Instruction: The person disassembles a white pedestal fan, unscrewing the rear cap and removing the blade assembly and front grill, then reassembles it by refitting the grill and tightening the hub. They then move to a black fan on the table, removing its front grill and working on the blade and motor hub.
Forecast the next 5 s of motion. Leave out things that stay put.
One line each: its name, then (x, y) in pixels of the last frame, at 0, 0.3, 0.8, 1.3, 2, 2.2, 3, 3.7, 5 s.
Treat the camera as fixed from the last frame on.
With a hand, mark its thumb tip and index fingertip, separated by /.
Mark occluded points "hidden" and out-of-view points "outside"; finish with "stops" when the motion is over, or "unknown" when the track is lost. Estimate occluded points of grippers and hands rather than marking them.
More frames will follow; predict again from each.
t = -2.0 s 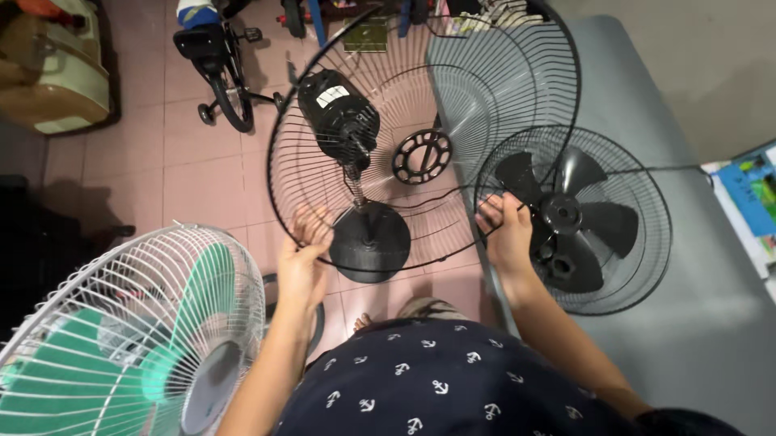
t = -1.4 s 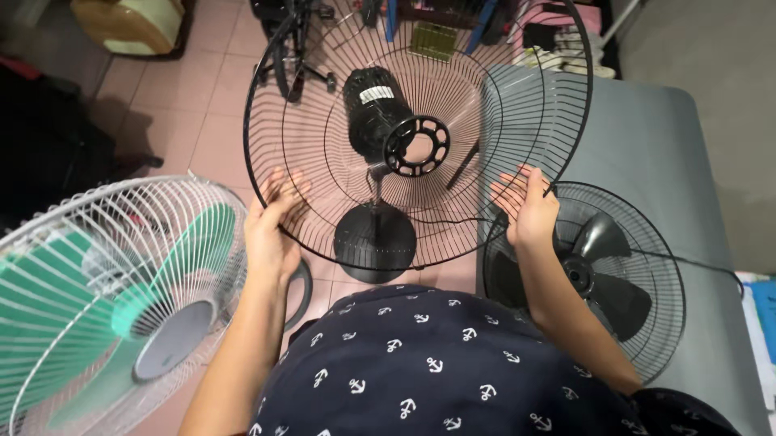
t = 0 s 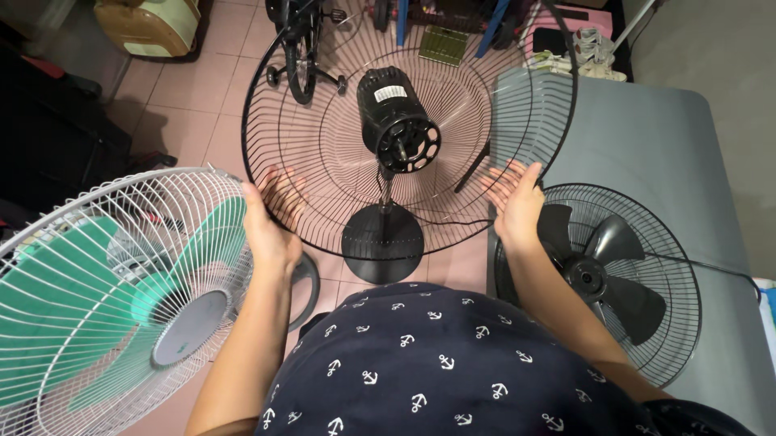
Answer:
black wire rear fan grill: (409, 128) (406, 127) (401, 121) (400, 125) (402, 127) (402, 127) (393, 118) (392, 128) (377, 115)
left hand: (245, 186)/(277, 172) (249, 181)/(279, 170) (253, 168)/(277, 161) (255, 172)/(278, 167) (356, 223)/(315, 206) (388, 207)/(372, 168) (383, 168)/(383, 114) (389, 172)/(385, 123) (364, 166)/(367, 115)
right hand: (540, 166)/(508, 163) (532, 166)/(501, 163) (527, 154)/(496, 153) (525, 158)/(495, 157) (522, 159)/(494, 159) (522, 158)/(494, 158) (517, 150)/(486, 152) (488, 179)/(481, 176) (463, 178)/(457, 178)

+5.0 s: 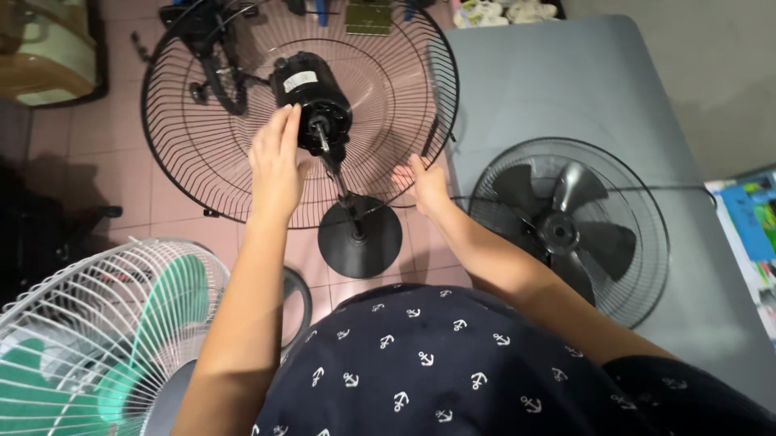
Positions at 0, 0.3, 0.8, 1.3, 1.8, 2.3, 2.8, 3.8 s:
black wire rear fan grill: (306, 111) (312, 122) (323, 125) (327, 127) (327, 127) (326, 125) (332, 118) (299, 114)
left hand: (307, 167)/(292, 116) (289, 187)/(259, 153) (318, 189)/(288, 151) (326, 174)/(309, 139) (316, 156)/(304, 127) (320, 163)/(308, 131) (323, 153)/(318, 122) (320, 156)/(298, 116)
right hand: (411, 150)/(406, 152) (418, 156)/(417, 158) (432, 152)/(428, 154) (441, 158)/(438, 160) (441, 156)/(439, 157) (444, 152)/(441, 152) (437, 159)/(433, 159) (420, 169)/(421, 167)

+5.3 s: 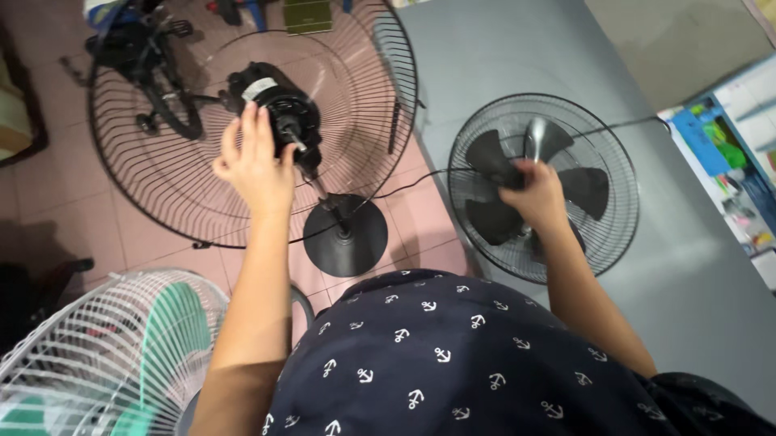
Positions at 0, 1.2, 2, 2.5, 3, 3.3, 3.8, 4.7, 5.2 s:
black wire rear fan grill: (261, 116) (288, 110) (287, 109) (285, 110) stops
black plastic lock nut: (513, 177) (305, 133) (301, 136) stops
right hand: (505, 194)/(521, 167) (303, 152)/(301, 117) (314, 153)/(296, 125) (321, 138)/(290, 131) (321, 143)/(286, 119) (321, 139)/(308, 119) (318, 151)/(303, 119) (311, 156)/(292, 120) (322, 148)/(282, 117)

